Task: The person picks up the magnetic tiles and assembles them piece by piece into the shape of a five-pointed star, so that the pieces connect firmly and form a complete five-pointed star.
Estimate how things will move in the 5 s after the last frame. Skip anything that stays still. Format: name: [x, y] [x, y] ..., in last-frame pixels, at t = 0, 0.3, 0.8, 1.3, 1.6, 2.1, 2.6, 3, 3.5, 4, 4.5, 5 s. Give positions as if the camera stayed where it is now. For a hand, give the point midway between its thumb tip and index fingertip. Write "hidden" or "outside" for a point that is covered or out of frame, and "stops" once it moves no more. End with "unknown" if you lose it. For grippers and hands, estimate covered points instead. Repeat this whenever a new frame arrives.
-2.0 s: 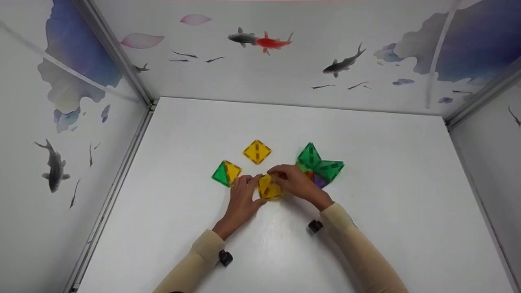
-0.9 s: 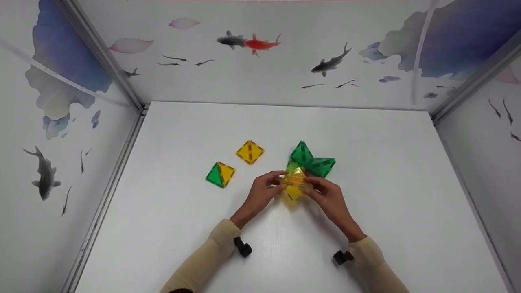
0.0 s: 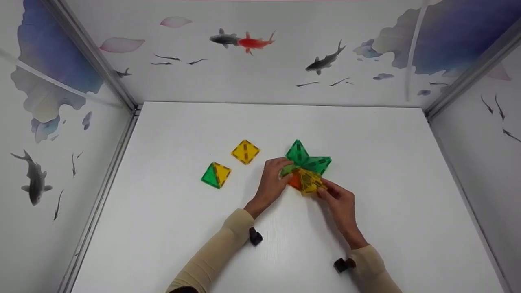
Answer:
yellow magnetic tile pyramid: [310, 181] [312, 181] [317, 175] stops
green and yellow magnetic tile pyramid: [216, 175] [216, 175] [216, 175] [216, 175] [216, 175] [217, 174] [219, 175] [232, 177] [254, 191] [268, 189] [282, 185] [295, 185]
left hand: [297, 169] [297, 172] [300, 179] [268, 175] [239, 173] [223, 174] [224, 175] [238, 176] [260, 184] [268, 178] [281, 179] [295, 179]
right hand: [323, 184] [325, 184] [329, 175] [330, 168] [303, 168] [266, 170] [264, 178] [262, 180] [265, 180] [279, 190] [294, 187] [305, 185]

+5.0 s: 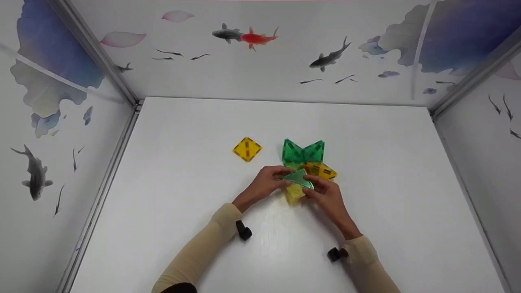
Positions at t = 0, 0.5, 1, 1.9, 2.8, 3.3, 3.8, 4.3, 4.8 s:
yellow magnetic tile pyramid: [322, 171] [322, 171] [324, 168] [315, 157] [312, 152] stops
green and yellow magnetic tile pyramid: [296, 184] [308, 180] [315, 182] [314, 174] [313, 171] [319, 170] stops
green-tipped magnetic tile star assembly: [303, 159] [301, 159] [297, 162] [293, 163] stops
left hand: [297, 177] [292, 145] [287, 154] [280, 162] [281, 164] [272, 160] [251, 152] stops
right hand: [306, 183] [319, 181] [325, 181] [324, 175] [327, 169] [331, 167] [340, 168] [343, 168] [340, 163]

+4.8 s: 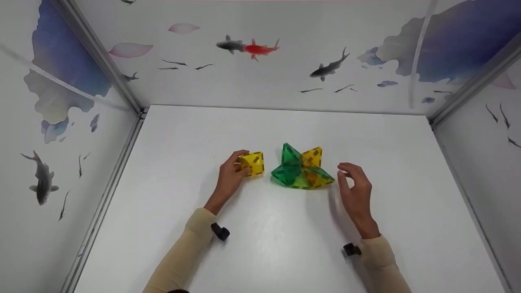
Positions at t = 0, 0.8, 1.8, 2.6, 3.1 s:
yellow magnetic tile pyramid: [252, 164] [294, 189] [299, 192] [304, 191] [306, 189]
left hand: [255, 161] [293, 179] [298, 186] [283, 173] [285, 180]
right hand: [340, 170] [304, 187] [309, 193] [316, 188] [319, 187]

